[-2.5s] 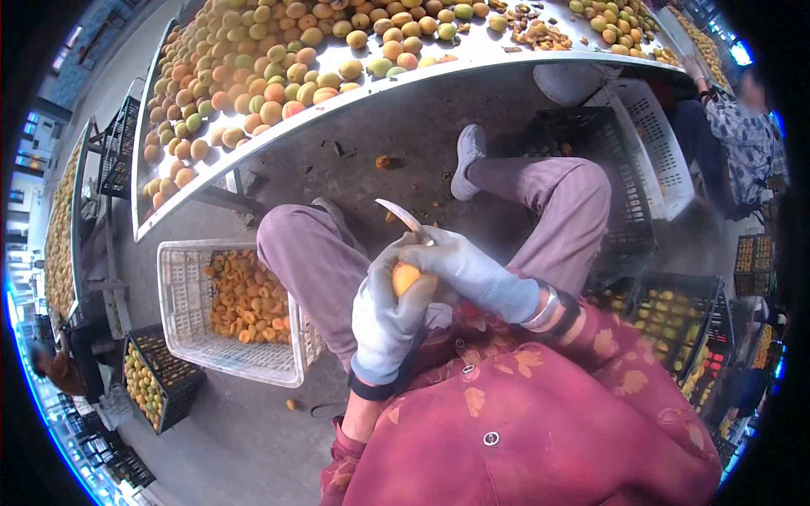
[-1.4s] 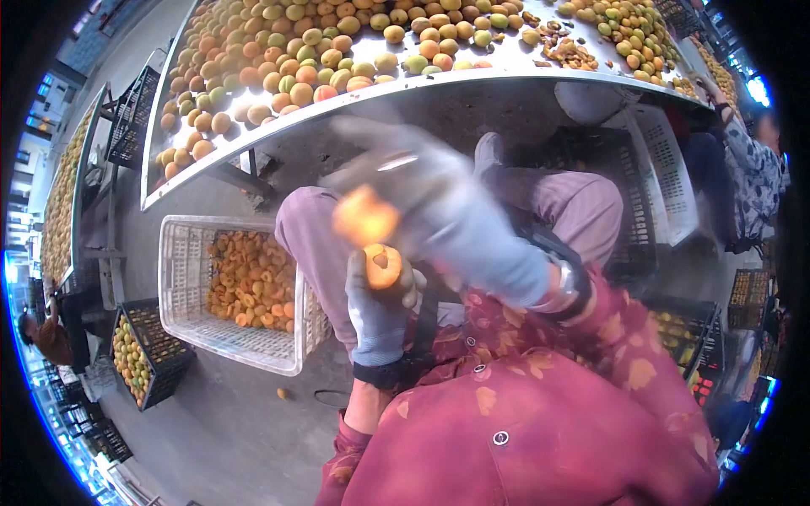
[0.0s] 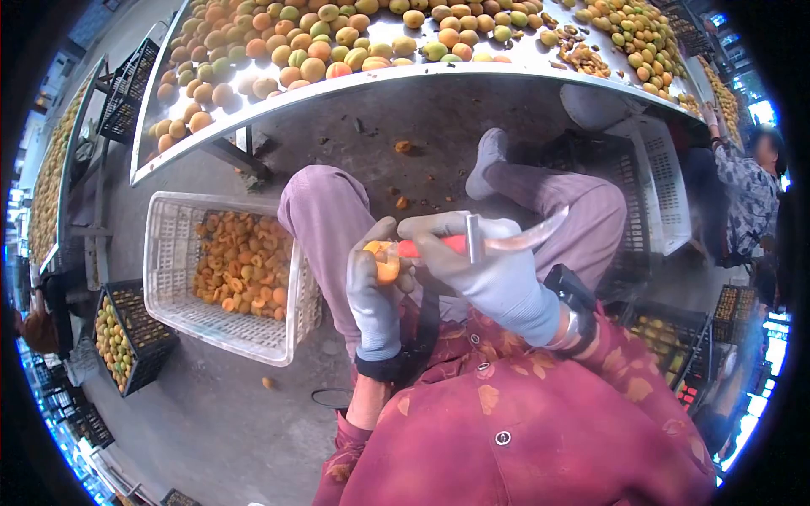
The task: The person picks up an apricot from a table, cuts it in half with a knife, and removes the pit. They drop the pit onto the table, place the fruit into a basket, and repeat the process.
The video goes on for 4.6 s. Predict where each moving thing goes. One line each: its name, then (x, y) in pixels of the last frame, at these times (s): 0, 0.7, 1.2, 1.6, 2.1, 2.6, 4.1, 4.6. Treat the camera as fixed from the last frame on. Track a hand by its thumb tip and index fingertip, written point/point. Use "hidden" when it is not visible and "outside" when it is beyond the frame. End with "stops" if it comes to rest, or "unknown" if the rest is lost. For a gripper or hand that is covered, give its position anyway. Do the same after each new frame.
red-handled curved knife: (473, 242) (481, 221) (476, 227) (503, 198) (550, 191) (504, 213) (503, 189) (461, 229)
orange apricot: (382, 262) (387, 267) (386, 267) (385, 264) (205, 261) hidden hidden hidden
orange apricot: (338, 71) (338, 71) (338, 71) (338, 71) (338, 71) (338, 71) (362, 127) (378, 215)
left hand: (359, 250)/(384, 227) (369, 256)/(388, 235) (363, 253)/(394, 233) (362, 252)/(396, 230) (192, 278)/(190, 270) (251, 94)/(251, 78) (332, 94)/(384, 87) (345, 194)/(382, 175)
right hand: (420, 262)/(410, 238) (436, 227)/(417, 228) (447, 226)/(417, 236) (472, 207)/(457, 223) (531, 189)/(519, 209) (488, 224)/(484, 233) (504, 195)/(480, 199) (450, 239)/(444, 234)

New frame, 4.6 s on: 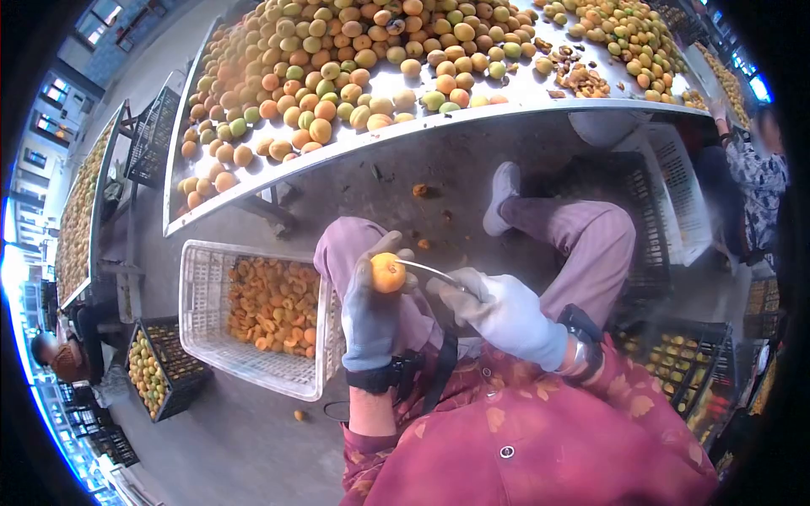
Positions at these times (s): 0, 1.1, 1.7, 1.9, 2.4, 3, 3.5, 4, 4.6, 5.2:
red-handled curved knife: (456, 283) (403, 269) (443, 273) (443, 276) (448, 298) (444, 300) (438, 302) (440, 301) (449, 294) (450, 298)
orange apricot: (386, 272) (391, 286) (383, 282) (382, 279) (380, 279) (380, 283) (378, 283) (381, 284) (396, 274) (408, 276)
left hand: (353, 259)/(387, 236) (363, 270)/(390, 269) (352, 264)/(394, 253) (348, 262)/(388, 244) (358, 283)/(381, 245) (357, 290)/(382, 250) (352, 286)/(384, 250) (355, 287)/(386, 250) (385, 285)/(393, 246) (398, 274)/(399, 252)
right hand: (444, 295)/(442, 288) (395, 284)/(388, 237) (444, 262)/(416, 255) (439, 281)/(428, 273) (430, 308)/(436, 303) (425, 307)/(437, 301) (419, 310)/(434, 306) (426, 312)/(432, 307) (437, 305)/(443, 296) (440, 309)/(447, 299)

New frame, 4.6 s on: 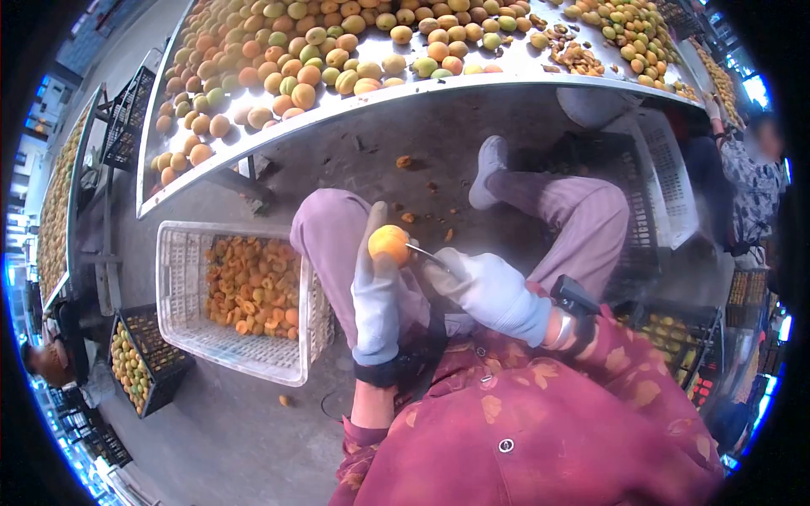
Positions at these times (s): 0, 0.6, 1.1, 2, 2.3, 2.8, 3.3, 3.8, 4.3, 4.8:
red-handled curved knife: (447, 267) (447, 271) (437, 270) (451, 252) (451, 247) (507, 203) (482, 164) (459, 261) (469, 281) (468, 261)
orange apricot: (389, 245) (403, 248) (407, 248) (433, 290) (431, 288) (394, 280) (383, 278) (372, 284) (375, 286) (384, 290)
left hand: (379, 257)/(384, 215) (392, 244)/(391, 221) (397, 242)/(407, 234) (443, 286)/(431, 250) (447, 290)/(430, 252) (403, 294)/(380, 242) (388, 290)/(373, 240) (361, 292)/(366, 243) (341, 274)/(373, 243) (358, 275)/(385, 252)
right hand: (435, 279)/(439, 270) (438, 284)/(444, 273) (430, 281)/(435, 270) (425, 272)/(416, 271) (432, 260)/(419, 262) (491, 167)/(469, 164) (431, 150)/(403, 134) (408, 275)/(394, 262) (415, 296)/(403, 274) (415, 278)/(399, 274)

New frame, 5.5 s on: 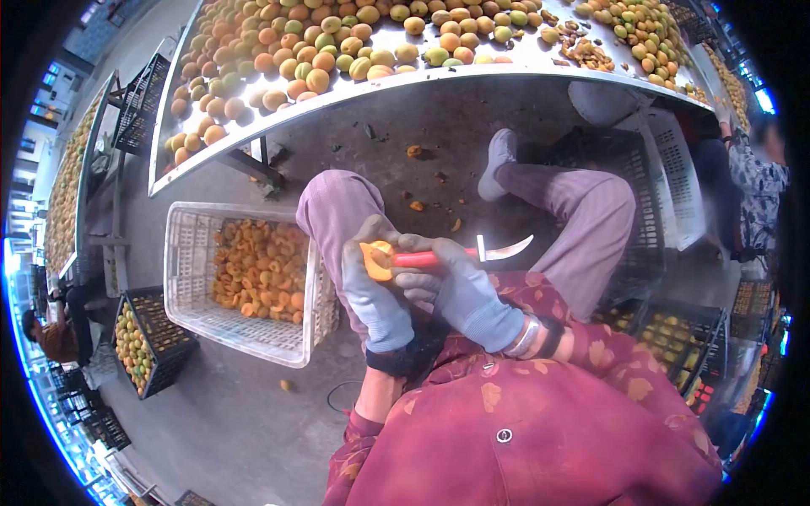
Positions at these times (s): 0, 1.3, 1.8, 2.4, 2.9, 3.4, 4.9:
red-handled curved knife: (471, 253) (434, 241) (612, 23) (563, 141) (547, 176) (517, 195) (440, 233)
orange apricot: (376, 259) (420, 275) (216, 272) hidden hidden hidden hidden
yellow-orange apricot: (318, 81) (318, 81) (318, 81) (318, 81) (320, 67) (368, 149) (382, 232)
left hand: (347, 245)/(375, 221) (406, 246)/(416, 247) (218, 276)/(219, 273) (321, 69)/(308, 70) (330, 72)/(310, 62) (397, 167)/(343, 97) (403, 239)/(376, 197)
right hand: (436, 238)/(403, 241) (421, 263)/(408, 227) (599, 14)/(611, 17) (552, 139)/(525, 148) (548, 166)/(512, 180) (515, 206)/(491, 195) (435, 249)/(428, 230)

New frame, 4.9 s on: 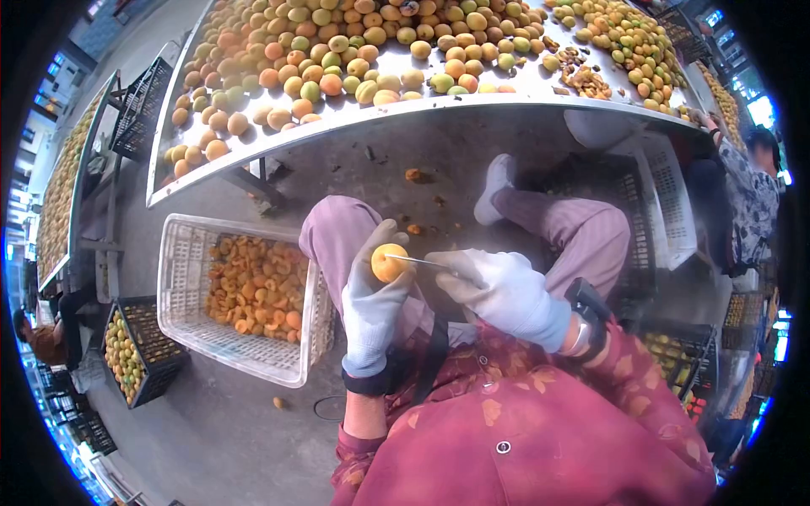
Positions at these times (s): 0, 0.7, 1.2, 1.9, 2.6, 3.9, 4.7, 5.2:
red-handled curved knife: (449, 267) (453, 290) (445, 287) (446, 289) (442, 286) (458, 267) (526, 215) (471, 243)
yellow-orange apricot: (390, 262) (404, 275) (399, 271) (399, 263) (411, 268) (420, 289) (309, 288) (319, 280)
apricot half: hidden hidden hidden hidden hidden (416, 238) (372, 188) (372, 188)
left hand: (411, 270)/(385, 227) (428, 286)/(409, 246) (409, 275)/(411, 243) (387, 260)/(414, 240) (395, 261)/(421, 246) (435, 289)/(422, 265) (295, 286)/(299, 253) (309, 267)/(300, 247)
right hand: (445, 283)/(437, 263) (444, 303)/(452, 299) (438, 304)/(445, 293) (435, 303)/(443, 291) (433, 295)/(434, 279) (440, 277)/(424, 246) (509, 203)/(495, 201) (440, 226)/(446, 231)

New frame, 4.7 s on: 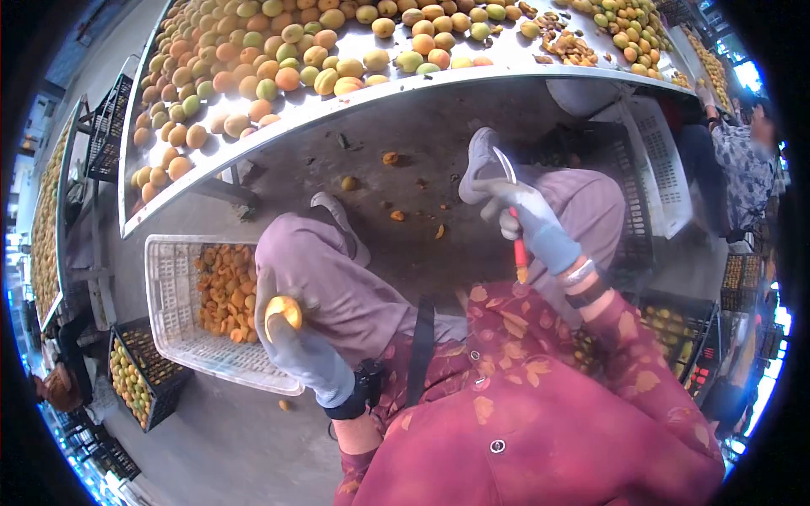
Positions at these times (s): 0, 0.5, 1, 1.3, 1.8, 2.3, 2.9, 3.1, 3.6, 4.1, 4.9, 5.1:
red-handled curved knife: (514, 202) (457, 229) (411, 222) (380, 217) (325, 209) (212, 223) (468, 265) (541, 285) (517, 344) (500, 323) (467, 324) (468, 314)
yellow-orange apricot: (283, 315) (292, 301) (290, 315) (289, 314) (287, 312) (294, 311) (362, 337) (379, 340) (390, 340) (377, 332) (378, 318) (376, 318)
left hand: (267, 320)/(268, 278) (278, 297)/(270, 269) (282, 318)/(264, 307) (285, 316)/(269, 308) (287, 308)/(270, 296) (307, 303)/(275, 279) (392, 343)/(353, 291) (410, 344)/(364, 290) (415, 351)/(380, 292) (397, 344)/(365, 286) (349, 311)/(370, 279) (348, 312)/(367, 280)
right hand: (494, 190)/(479, 188) (423, 214)/(430, 218) (382, 191)/(375, 183) (360, 198)/(357, 191) (316, 211)/(319, 202) (188, 253)/(177, 225) (452, 286)/(419, 251) (473, 297)/(477, 174) (459, 342)/(428, 257) (460, 334)/(440, 320) (431, 330)/(419, 315) (432, 318)/(418, 305)

